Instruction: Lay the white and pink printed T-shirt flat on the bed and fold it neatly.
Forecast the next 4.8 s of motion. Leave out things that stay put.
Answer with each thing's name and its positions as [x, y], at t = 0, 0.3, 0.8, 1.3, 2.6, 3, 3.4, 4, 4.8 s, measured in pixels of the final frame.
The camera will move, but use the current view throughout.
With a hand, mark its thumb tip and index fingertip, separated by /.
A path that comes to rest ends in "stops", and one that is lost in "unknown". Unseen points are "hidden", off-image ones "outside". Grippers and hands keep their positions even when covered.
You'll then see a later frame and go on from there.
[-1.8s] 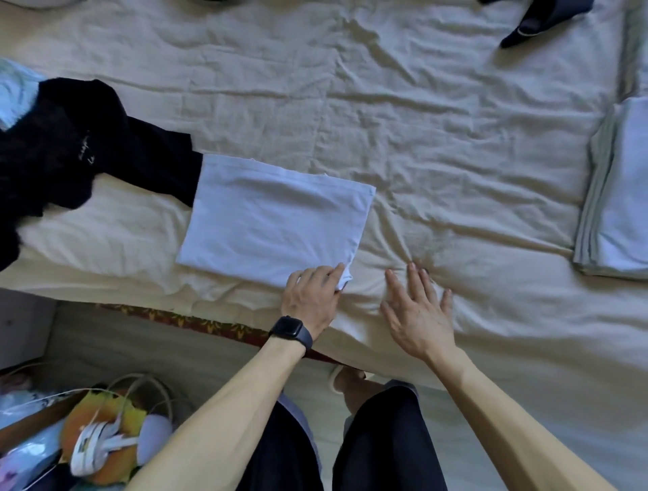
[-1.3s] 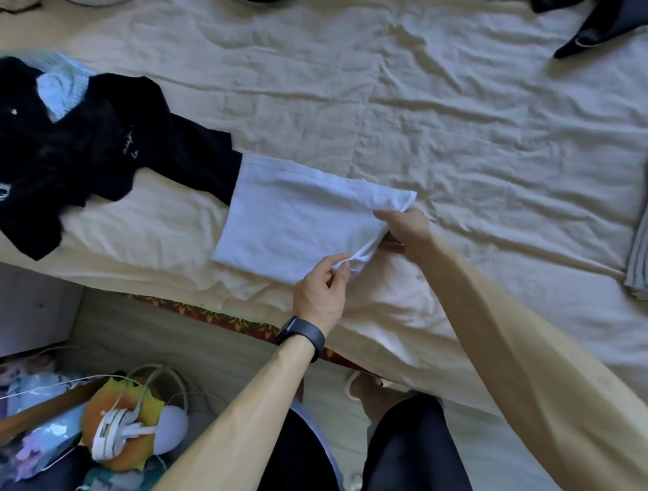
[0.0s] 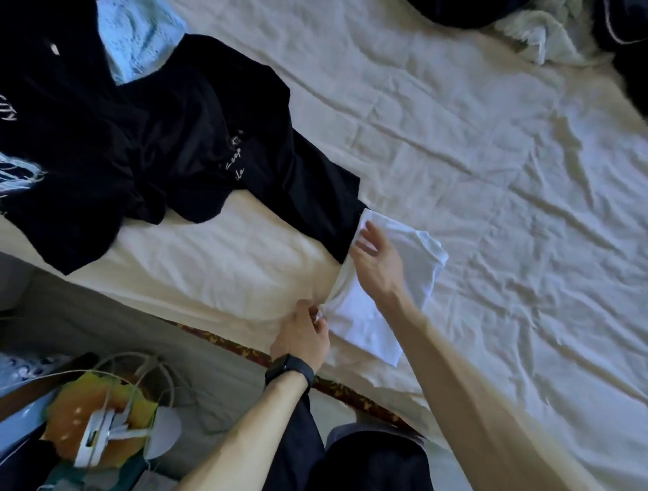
white folded T-shirt: [390, 289] [386, 286] [396, 306] [462, 384] hidden hidden outside outside outside
left hand: [320, 315]/[315, 312] [341, 315]/[319, 315] [359, 351]/[340, 355] [466, 344]/[452, 299] unknown
right hand: [354, 246]/[358, 225] [403, 328]/[426, 332] [411, 357]/[417, 360] [496, 405]/[503, 410] unknown

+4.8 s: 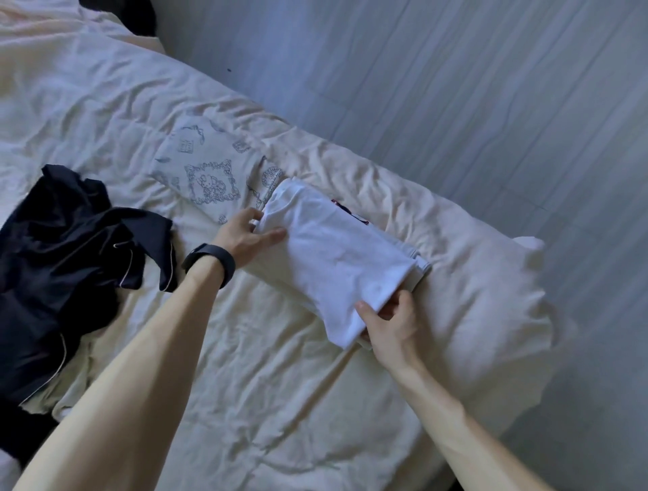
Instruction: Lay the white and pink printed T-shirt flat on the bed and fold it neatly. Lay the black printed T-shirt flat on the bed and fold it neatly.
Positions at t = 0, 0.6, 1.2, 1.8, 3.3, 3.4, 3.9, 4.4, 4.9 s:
white folded T-shirt: [334, 258] [336, 261] [312, 267] stops
left hand: [290, 233]/[269, 223] [283, 237]/[255, 220] [332, 248]/[334, 211] [331, 244]/[331, 204] outside outside outside outside outside
right hand: [357, 303]/[377, 301] [368, 302]/[387, 299] [329, 297]/[349, 246] [337, 303]/[353, 249] outside outside outside outside outside

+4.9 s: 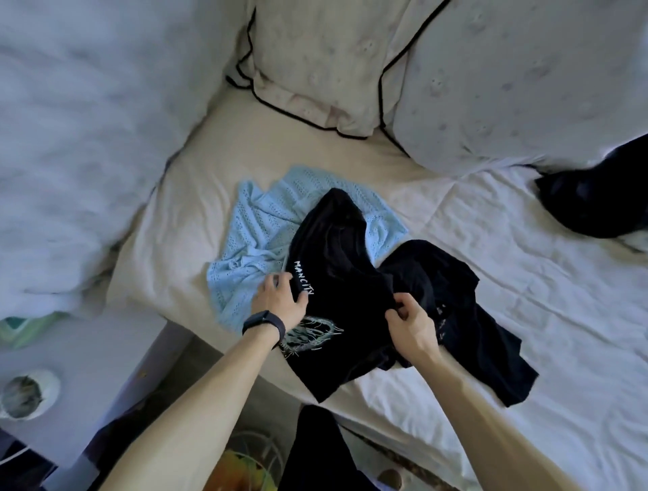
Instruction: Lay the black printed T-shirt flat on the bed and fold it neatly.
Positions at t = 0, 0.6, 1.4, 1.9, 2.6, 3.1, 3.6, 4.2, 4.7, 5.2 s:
black T-shirt with butterfly print: [339, 299] [538, 490] outside hidden hidden hidden outside outside hidden hidden
left hand: [307, 291]/[294, 281] [572, 433]/[589, 422] unknown
right hand: [391, 311]/[386, 303] outside unknown

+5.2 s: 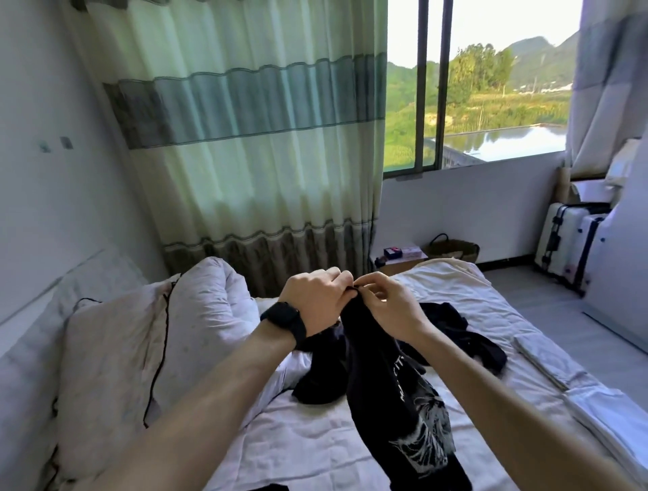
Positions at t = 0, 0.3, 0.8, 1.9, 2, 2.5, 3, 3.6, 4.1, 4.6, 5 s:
black T-shirt with butterfly print: [395, 400] [403, 405] [347, 385] outside outside outside outside outside outside outside outside
left hand: [356, 289]/[343, 287] [390, 275]/[377, 274] [294, 264]/[288, 260] [200, 456]/[209, 446] [194, 451]/[206, 443] [231, 457]/[226, 473] outside outside [274, 426]/[266, 436] outside/[329, 472] outside
right hand: [359, 289]/[353, 287] [377, 301]/[384, 300] [404, 336]/[396, 328] [393, 428]/[407, 410] [402, 404]/[414, 388] [453, 385]/[472, 414] [498, 445]/[515, 472] [515, 464]/outside [395, 380]/[411, 395] outside/[377, 476] outside

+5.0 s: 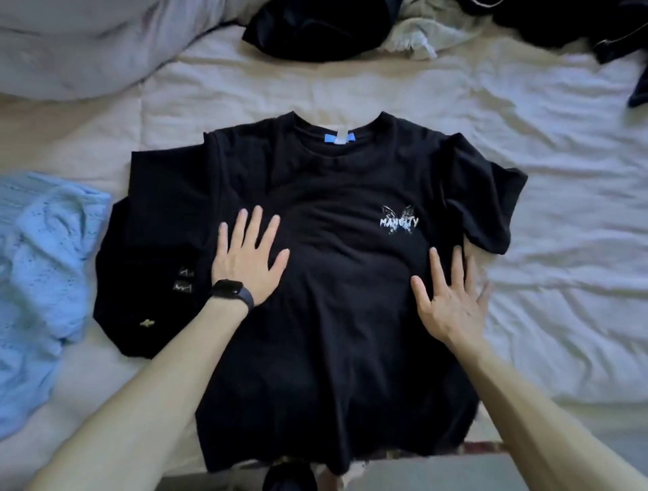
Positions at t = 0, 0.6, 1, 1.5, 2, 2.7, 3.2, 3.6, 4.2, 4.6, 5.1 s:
black T-shirt with butterfly print: [342, 283] [338, 279] [344, 297] [349, 334] [343, 336] [341, 314] [341, 314] [374, 330] [387, 306] stops
left hand: [283, 249]/[271, 216] [241, 465]/[215, 439] [210, 484]/[201, 485] outside outside [353, 354]/[348, 314] [387, 330]/[388, 291] [483, 202]/[462, 174] [564, 198]/[519, 196] [549, 211]/[544, 201] [558, 206]/[561, 202]
right hand: [417, 278]/[437, 251] [429, 459]/[456, 439] [448, 458]/[466, 434] outside/[531, 481] outside [374, 357]/[379, 320] [489, 285]/[500, 284] [502, 251]/[499, 251] [529, 255]/[530, 266] [525, 271]/[527, 273] [529, 270]/[528, 273]

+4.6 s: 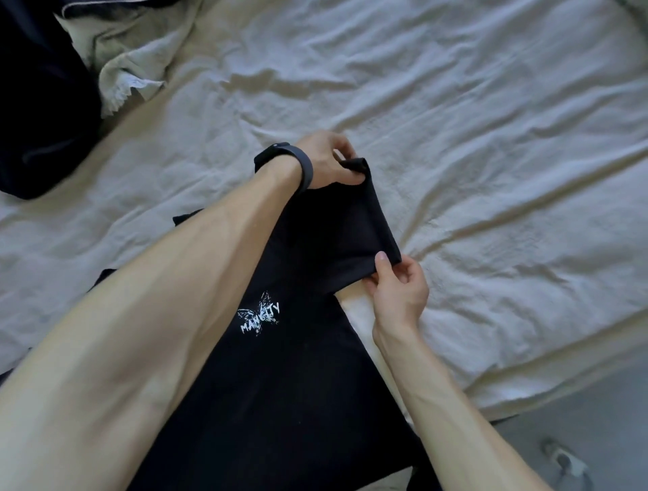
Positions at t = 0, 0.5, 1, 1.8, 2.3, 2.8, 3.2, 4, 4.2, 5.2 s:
black T-shirt with butterfly print: [258, 370] [256, 372] [227, 392] [234, 382] [235, 379] [238, 380] [225, 381] [225, 381] [225, 381] [136, 449]
left hand: [366, 176]/[356, 167] [370, 166]/[370, 160] [159, 357]/[190, 336] [272, 205]/[263, 209] [269, 213]/[261, 202] [236, 273]/[227, 257] [303, 327]/[243, 298] [249, 345]/[221, 314] [200, 435]/[178, 402] [19, 456]/[28, 460]
right hand: [381, 254]/[385, 254] [381, 252]/[386, 255] [283, 381]/[291, 355] [314, 296]/[314, 303] [281, 321]/[291, 323] [279, 338]/[287, 353] [240, 269]/[239, 230] [301, 342]/[290, 303] [233, 397]/[220, 361] outside

